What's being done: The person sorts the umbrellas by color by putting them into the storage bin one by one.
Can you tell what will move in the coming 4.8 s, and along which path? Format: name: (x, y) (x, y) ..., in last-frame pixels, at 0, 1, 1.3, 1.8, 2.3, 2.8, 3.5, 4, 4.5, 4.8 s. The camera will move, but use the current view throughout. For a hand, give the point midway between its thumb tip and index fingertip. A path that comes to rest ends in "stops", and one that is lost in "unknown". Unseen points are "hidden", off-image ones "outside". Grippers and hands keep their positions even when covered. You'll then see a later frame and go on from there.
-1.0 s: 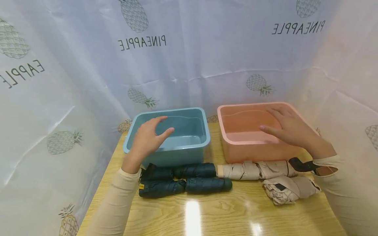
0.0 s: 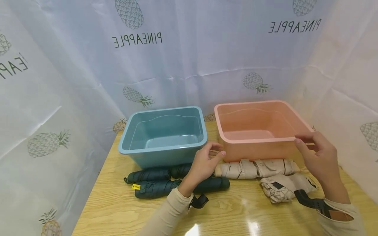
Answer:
beige folded umbrella: (275, 168) (275, 168) (275, 168) (274, 167) (275, 167) (276, 165) (275, 164) (277, 164) (282, 160) (283, 156)
left hand: (224, 150) (221, 132) stops
right hand: (299, 139) (296, 161) (292, 163) (290, 165) (291, 163) (291, 159) (290, 160) (292, 159) (298, 152) (302, 148)

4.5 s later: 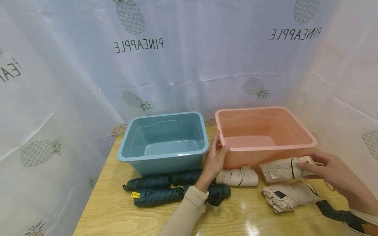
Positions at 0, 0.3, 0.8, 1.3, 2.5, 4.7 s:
beige folded umbrella: (284, 168) (286, 164) (284, 153) (276, 129) (247, 122) (245, 136)
right hand: (300, 160) (303, 155) (307, 142) (296, 120) (252, 114) (256, 120)

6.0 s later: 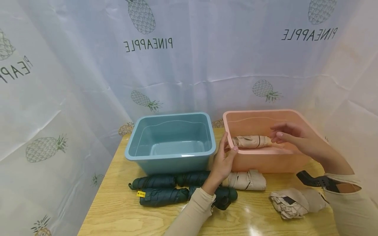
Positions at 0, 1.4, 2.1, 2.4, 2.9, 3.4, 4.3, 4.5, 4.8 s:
beige folded umbrella: (245, 180) (245, 180) (246, 181) (248, 182) (247, 178) (249, 177) (272, 170) (283, 167) (296, 161)
right hand: (276, 133) (260, 182) (258, 185) (261, 185) (260, 179) (262, 178) (290, 171) (301, 165) (316, 158)

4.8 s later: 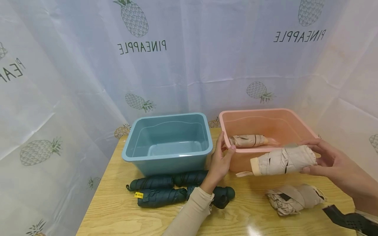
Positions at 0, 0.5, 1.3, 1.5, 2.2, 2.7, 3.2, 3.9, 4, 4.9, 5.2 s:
beige folded umbrella: (284, 161) (292, 136) (261, 116) (258, 117) (247, 124) (245, 128) (246, 132) (247, 134) stops
right hand: (304, 157) (315, 132) (275, 110) (268, 109) (254, 117) (254, 120) (259, 125) (269, 117) (272, 117) (313, 142) (314, 163)

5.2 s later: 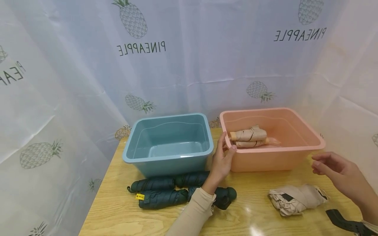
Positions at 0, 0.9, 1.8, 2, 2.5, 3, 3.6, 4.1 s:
beige umbrella with black patch: (297, 199) (297, 199) (295, 198) (293, 195) (290, 194) (287, 190) (286, 190) (284, 186)
right hand: (317, 163) (313, 189) (311, 194) (311, 192) (306, 190) (302, 187) (301, 187) (300, 183)

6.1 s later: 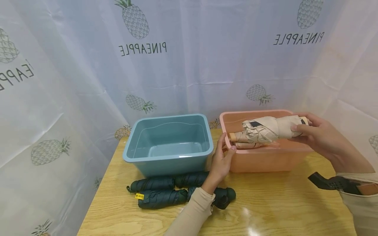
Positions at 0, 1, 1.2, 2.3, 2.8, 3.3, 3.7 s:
beige umbrella with black patch: hidden (250, 120) (247, 121) (248, 129) stops

